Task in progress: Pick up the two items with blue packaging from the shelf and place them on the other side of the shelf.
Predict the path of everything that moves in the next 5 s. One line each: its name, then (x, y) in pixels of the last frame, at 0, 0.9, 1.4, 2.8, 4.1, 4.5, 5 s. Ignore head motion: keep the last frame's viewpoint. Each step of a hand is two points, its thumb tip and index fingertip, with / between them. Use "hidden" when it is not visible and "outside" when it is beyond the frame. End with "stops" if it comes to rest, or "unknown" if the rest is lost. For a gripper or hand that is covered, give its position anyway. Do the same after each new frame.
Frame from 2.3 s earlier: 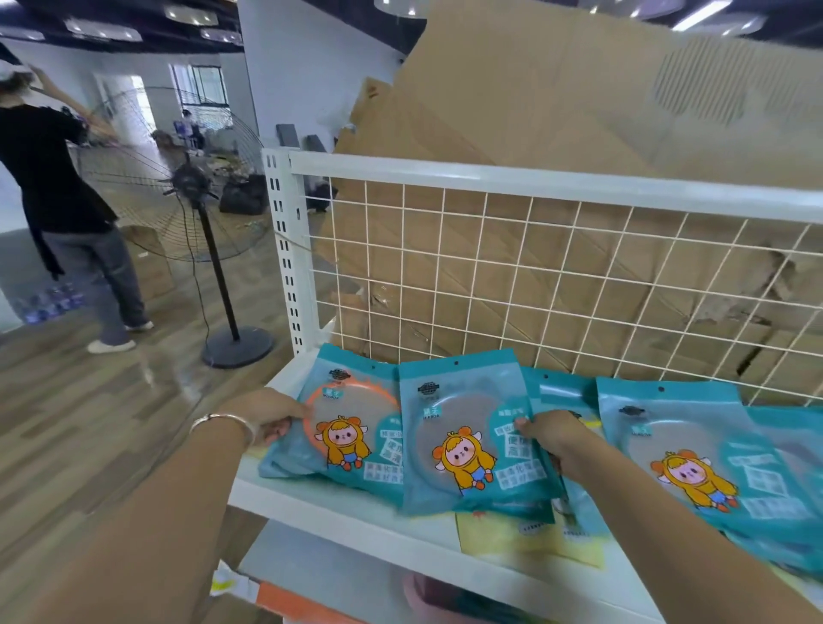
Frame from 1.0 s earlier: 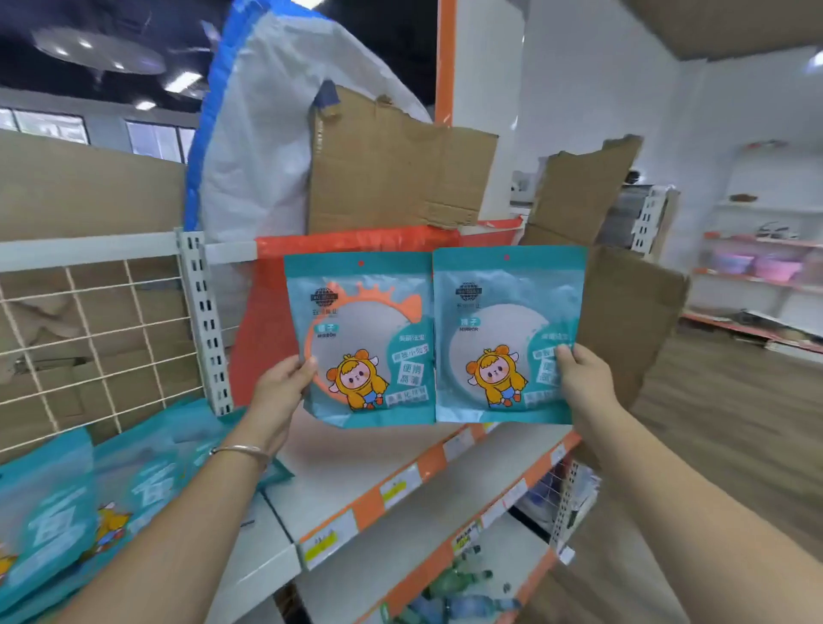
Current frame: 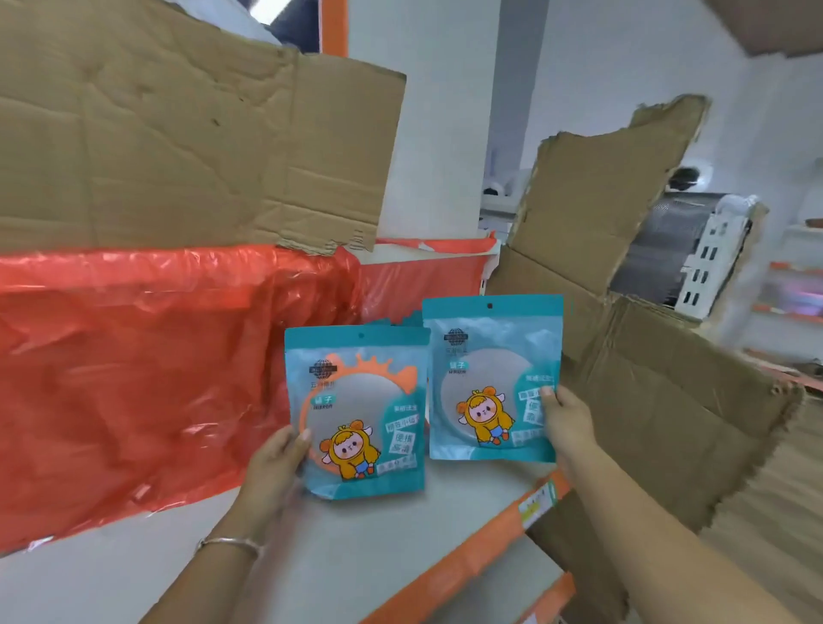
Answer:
blue packet with orange-rimmed mirror: (359, 412) (355, 428) (362, 429) (351, 417) stops
blue packet with grey-rimmed mirror: (492, 378) (446, 397) (456, 394) (456, 393) (455, 380) stops
left hand: (311, 433)/(319, 446) (320, 461)/(318, 461) (321, 451)/(314, 444) (317, 430)/(294, 414) (306, 383)/(296, 387) (304, 384)/(300, 380) (262, 426)/(236, 423)
right hand: (548, 388)/(531, 394) (472, 392)/(481, 390) (402, 432)/(400, 407) (440, 441)/(450, 431) (381, 388)/(380, 378) (387, 384)/(388, 370) (401, 426)/(402, 408)

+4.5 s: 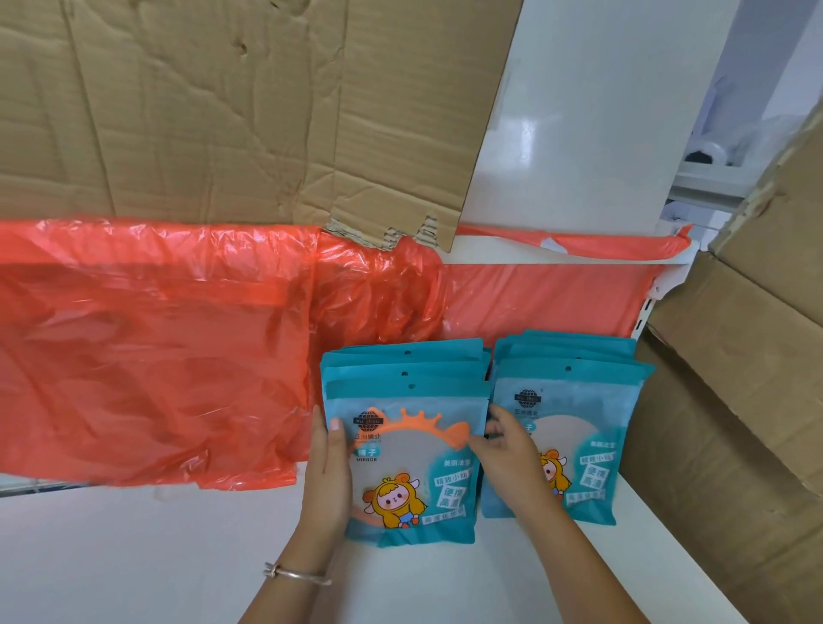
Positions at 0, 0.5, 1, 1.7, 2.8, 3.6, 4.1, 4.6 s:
left hand: (341, 410)/(350, 396) (284, 450)/(270, 429) outside unknown
right hand: (459, 425)/(467, 404) (467, 487)/(474, 462) outside unknown

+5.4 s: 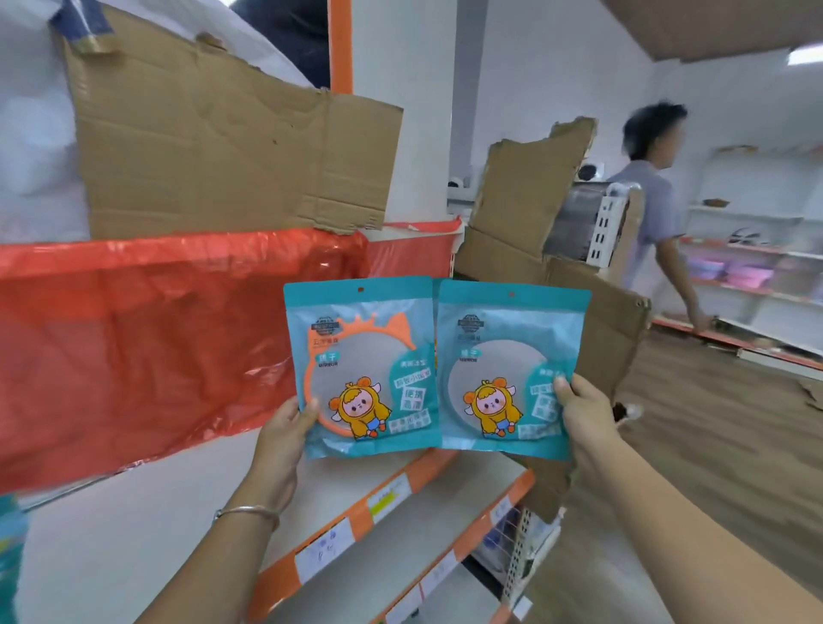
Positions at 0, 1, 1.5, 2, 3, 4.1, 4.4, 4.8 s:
blue packet with orange-rimmed mirror: (364, 367) (381, 348) (377, 360) (377, 366) (373, 364) hidden hidden hidden
blue packet with grey-rimmed mirror: (508, 369) (447, 335) (435, 342) stops
left hand: (320, 397)/(327, 392) (365, 376)/(366, 372) (363, 387)/(364, 382) (357, 395)/(356, 389) (334, 402)/(302, 407) unknown
right hand: (558, 377)/(541, 383) (472, 329)/(466, 333) (457, 338)/(460, 337) (410, 380)/(402, 376) (399, 389)/(392, 369) outside outside outside

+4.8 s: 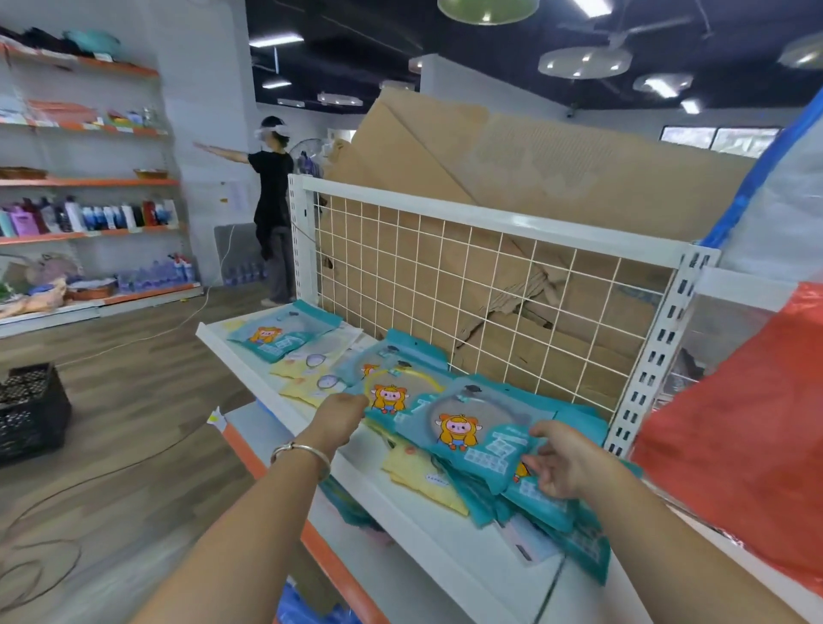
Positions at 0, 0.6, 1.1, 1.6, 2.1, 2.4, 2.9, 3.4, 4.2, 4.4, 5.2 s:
blue packet with yellow-rimmed mirror: (395, 385) (392, 386) (391, 378) (429, 315) (693, 427) outside outside outside outside outside outside
blue packet with dark-rimmed mirror: (472, 428) (460, 416) (461, 418) (531, 385) outside hidden hidden hidden hidden hidden hidden
left hand: (364, 399)/(367, 410) (357, 370)/(358, 378) (385, 368)/(377, 373) (396, 314)/(402, 321) (616, 402)/(630, 417) outside outside outside outside outside outside
right hand: (530, 435)/(529, 448) (502, 420)/(510, 427) (500, 423)/(507, 433) (581, 409)/(563, 412) outside unknown

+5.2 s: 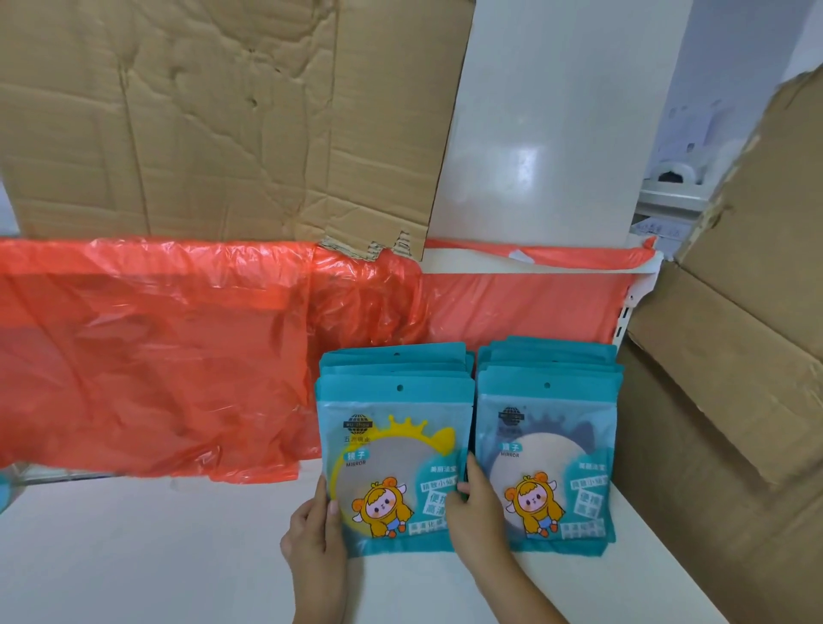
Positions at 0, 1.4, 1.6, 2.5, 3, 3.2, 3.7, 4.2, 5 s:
blue packet with yellow-rimmed mirror: (395, 464) (284, 549) hidden hidden hidden hidden hidden hidden hidden
right hand: (453, 491)/(463, 447) outside outside outside outside outside outside outside outside

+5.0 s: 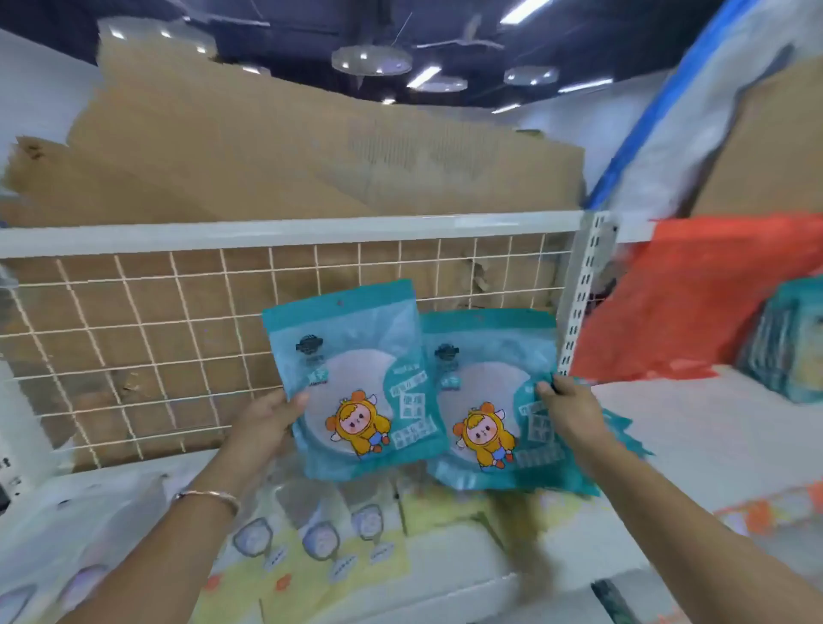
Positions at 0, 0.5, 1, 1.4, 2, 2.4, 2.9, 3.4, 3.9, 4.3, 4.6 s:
blue packet with pale blue mirror: (356, 381) (657, 382) (813, 353) outside (795, 360) (774, 364) (769, 367) (766, 367) (751, 362) stops
blue packet with pale blue mirror: (495, 401) outside outside outside outside outside outside outside outside outside hidden
left hand: (311, 393)/(318, 394) (643, 389)/(651, 393) (818, 351)/(819, 360) outside outside (814, 354)/(813, 353) (808, 354)/(799, 352) (805, 355)/(792, 350) (812, 368)/(772, 365) (794, 354)/(786, 359) (746, 444)/(762, 451)
right hand: (542, 384)/(536, 400) outside outside outside outside outside outside outside outside outside (739, 329)/(719, 337)

